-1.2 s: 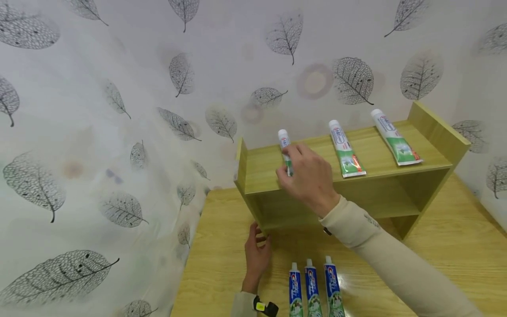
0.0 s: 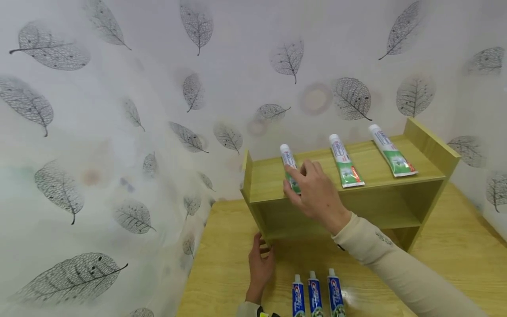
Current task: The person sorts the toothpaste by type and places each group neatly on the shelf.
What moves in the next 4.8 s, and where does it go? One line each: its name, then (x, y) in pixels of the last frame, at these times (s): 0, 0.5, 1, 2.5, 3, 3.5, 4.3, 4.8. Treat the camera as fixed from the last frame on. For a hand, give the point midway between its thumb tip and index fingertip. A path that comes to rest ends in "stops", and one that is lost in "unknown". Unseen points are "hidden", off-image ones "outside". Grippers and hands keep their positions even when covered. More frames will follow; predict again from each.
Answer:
blue toothpaste tube: (336, 299) (336, 299) (336, 299) (336, 297) hidden hidden (352, 279) (373, 253)
right hand: (285, 175) (287, 184) (304, 248) outside unknown

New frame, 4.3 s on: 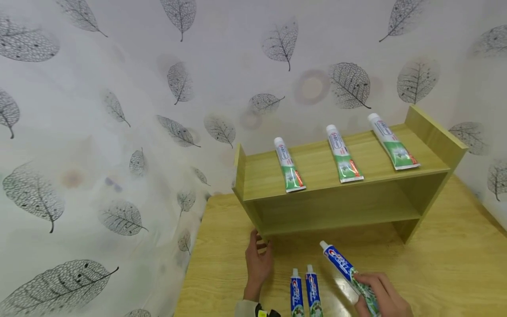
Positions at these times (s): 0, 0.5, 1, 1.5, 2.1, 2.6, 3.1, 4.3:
blue toothpaste tube: (349, 275) (372, 249) (380, 221) (383, 203) (385, 197) (386, 197) stops
right hand: (356, 287) (381, 262) (389, 235) (390, 213) (386, 202) (388, 202) (384, 212) (327, 268)

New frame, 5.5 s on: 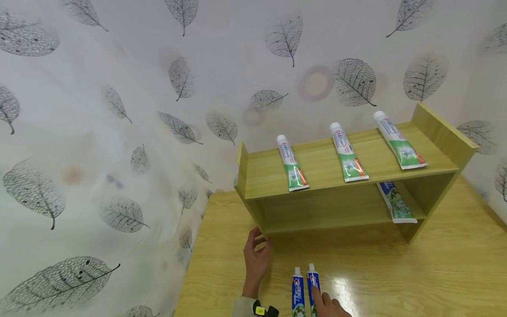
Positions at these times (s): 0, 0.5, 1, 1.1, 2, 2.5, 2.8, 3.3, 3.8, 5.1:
blue toothpaste tube: hidden hidden (318, 286) (320, 285) (343, 263) (347, 227) (348, 209) (345, 203) (338, 200) (340, 200)

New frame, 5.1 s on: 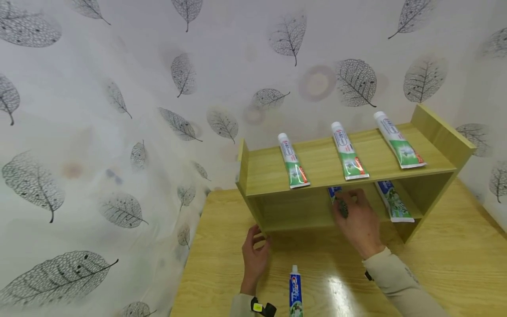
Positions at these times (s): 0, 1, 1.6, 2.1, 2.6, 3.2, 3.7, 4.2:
blue toothpaste tube: (295, 296) (295, 296) (295, 296) (296, 295) (300, 295) (304, 288) (310, 270) (308, 259)
right hand: (337, 201) (297, 276) (287, 298) (292, 296) (288, 299) (303, 296) (310, 275) (307, 261)

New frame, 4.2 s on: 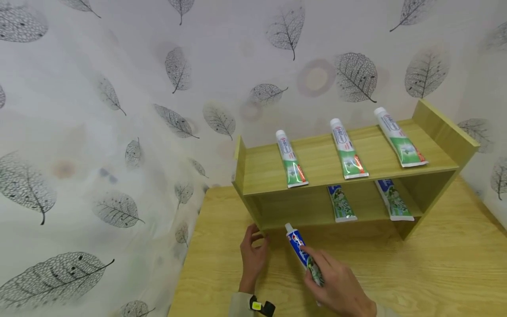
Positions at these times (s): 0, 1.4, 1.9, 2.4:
blue toothpaste tube: (306, 258) (292, 202) (288, 202) hidden
right hand: (305, 260) (292, 203) (284, 198) unknown

